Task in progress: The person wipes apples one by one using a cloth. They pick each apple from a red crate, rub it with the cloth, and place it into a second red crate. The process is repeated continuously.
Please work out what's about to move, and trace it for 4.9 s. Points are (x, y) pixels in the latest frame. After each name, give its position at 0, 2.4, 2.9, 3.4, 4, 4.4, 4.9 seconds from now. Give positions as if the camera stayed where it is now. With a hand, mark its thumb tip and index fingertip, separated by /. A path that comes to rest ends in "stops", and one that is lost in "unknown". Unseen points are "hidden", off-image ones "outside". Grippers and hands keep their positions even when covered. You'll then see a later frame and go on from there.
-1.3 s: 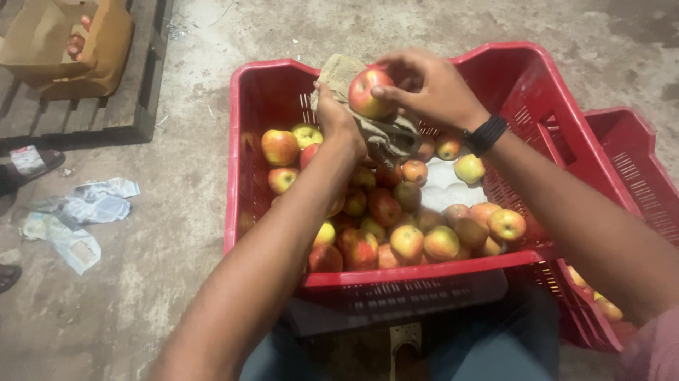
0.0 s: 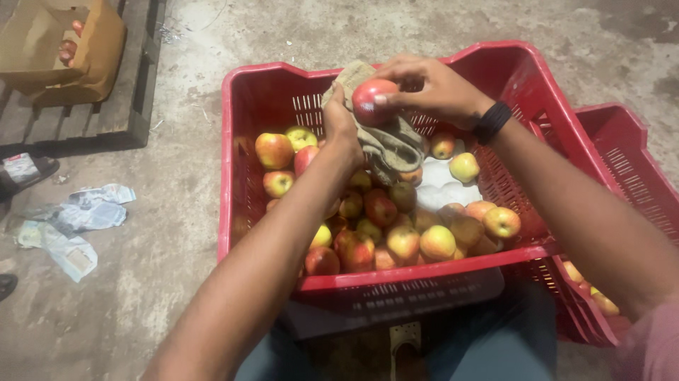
beige cloth: (384, 135) (374, 105) (362, 85) (380, 107) (374, 123) (378, 152) (376, 149)
small red-orange apple: hidden (378, 209) (379, 209) (436, 108) (396, 96) (373, 121) (373, 118)
left hand: (337, 83)/(376, 81) (332, 69)/(365, 65) (351, 75)/(348, 67) (356, 89)/(374, 90) (353, 93)/(376, 95) (351, 102)/(386, 107) (342, 99)/(373, 102)

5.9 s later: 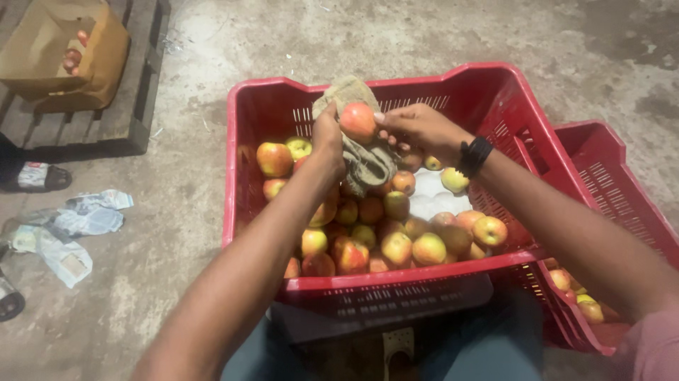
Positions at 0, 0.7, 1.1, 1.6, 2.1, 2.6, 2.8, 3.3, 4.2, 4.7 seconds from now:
beige cloth: (365, 157) (364, 142) (376, 158) (376, 161) (372, 156) (368, 150) (366, 146) (357, 131) (357, 117) (361, 116)
small red-orange apple: (359, 121) (379, 104) (370, 128) (376, 127) (380, 128) (384, 111) (392, 109) (387, 120) (450, 195) (448, 201)
left hand: (331, 101)/(364, 105) (335, 103)/(357, 103) (343, 105)/(371, 108) (348, 107)/(380, 110) (349, 100)/(377, 101) (349, 105)/(377, 105) (348, 106)/(375, 108) (330, 93)/(358, 88) (320, 90)/(344, 85) (327, 88)/(356, 84)
right hand: (375, 113)/(377, 129) (381, 121)/(383, 87) (378, 124)/(374, 119) (376, 129)/(369, 111) (387, 148)/(373, 109) (390, 130)/(382, 91) (392, 114)/(388, 88) (382, 135)/(375, 94) (426, 189)/(420, 172) (412, 190)/(408, 170)

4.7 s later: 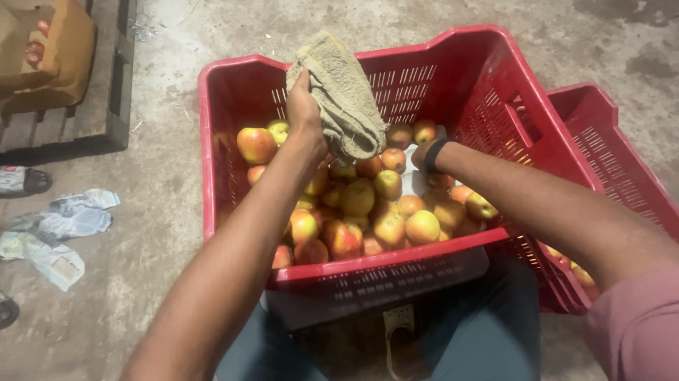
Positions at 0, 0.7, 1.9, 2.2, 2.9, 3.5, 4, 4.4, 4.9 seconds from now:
beige cloth: (342, 97) (343, 106) (355, 136) (357, 139) (355, 145) (357, 143) (359, 141) (356, 139) (364, 135)
small red-orange apple: (440, 180) (406, 114) (361, 95) (353, 88) (367, 115) (351, 98) (352, 101) (353, 97) (357, 82)
left hand: (303, 69)/(334, 63) (308, 78)/(343, 74) (329, 93)/(357, 93) (335, 90)/(364, 94) (334, 96)/(362, 100) (331, 89)/(361, 89) (334, 86)/(363, 88) (331, 86)/(361, 87) (327, 81)/(362, 83)
right hand: (402, 171)/(398, 151) (410, 135)/(405, 110) (362, 124)/(347, 71) (359, 117)/(350, 69) (370, 134)/(348, 92) (356, 118)/(348, 80) (366, 122)/(351, 81) (365, 123)/(345, 75) (373, 119)/(351, 65)

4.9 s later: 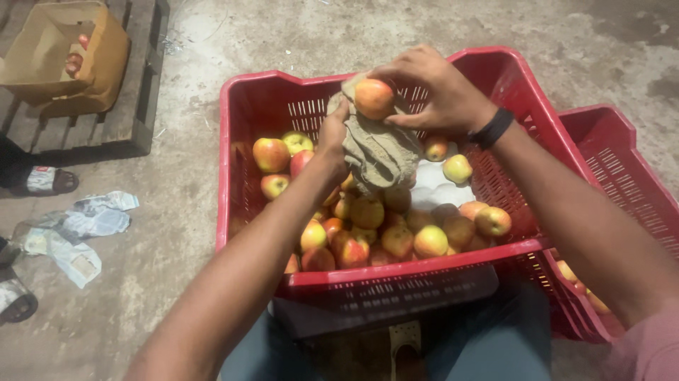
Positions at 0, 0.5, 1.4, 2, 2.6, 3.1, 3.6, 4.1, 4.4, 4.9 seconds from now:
beige cloth: (378, 148) (383, 153) (376, 150) (374, 147) (372, 163) (366, 160) (364, 153) (362, 132) (355, 134) (354, 132)
small red-orange apple: (375, 98) (374, 113) (378, 102) (372, 99) (370, 136) (362, 123) (380, 124) (468, 80) (523, 41) (615, 223)
left hand: (344, 96)/(378, 99) (348, 93)/(382, 98) (346, 98)/(376, 95) (343, 98)/(375, 96) (344, 98)/(376, 97) (340, 96)/(370, 95) (348, 98)/(377, 98) (340, 97)/(360, 100) (333, 101)/(341, 114) (335, 98)/(346, 110)
right hand: (389, 134)/(369, 82) (382, 137)/(364, 90) (381, 129)/(372, 84) (385, 130)/(372, 81) (380, 151)/(361, 113) (379, 145)/(360, 102) (393, 149)/(363, 111) (466, 104)/(462, 52) (504, 66)/(521, 27) (625, 202)/(621, 192)

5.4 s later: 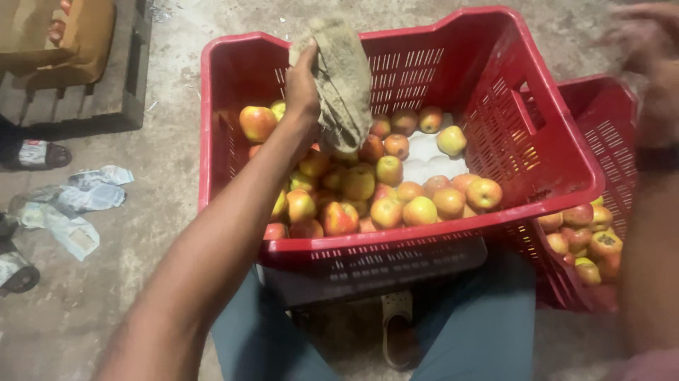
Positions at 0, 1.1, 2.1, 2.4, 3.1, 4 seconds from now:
beige cloth: (342, 85) (346, 98) (353, 117) (359, 121) stops
large yellow-green apple: (358, 183) (375, 41) (350, 74) (352, 86) (348, 89) (348, 82)
left hand: (311, 46)/(335, 50) (320, 62)/(352, 64) (324, 59)/(354, 58) (327, 62)/(355, 61) (328, 71)/(357, 70) (318, 66)/(358, 67)

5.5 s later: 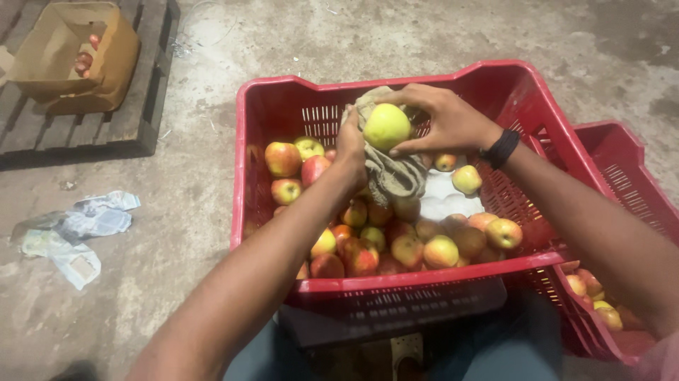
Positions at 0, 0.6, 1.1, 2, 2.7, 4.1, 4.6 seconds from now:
left hand: (353, 107)/(388, 108) (354, 107)/(388, 112) (356, 104)/(394, 110) (353, 103)/(391, 108) (358, 102)/(399, 112) (358, 107)/(395, 119) (357, 103)/(399, 119)
right hand: (399, 145)/(385, 104) (394, 119)/(394, 111) (397, 135)/(390, 107) (400, 141)/(389, 98) (403, 145)/(387, 101) (399, 151)/(388, 100) (398, 154)/(382, 111)

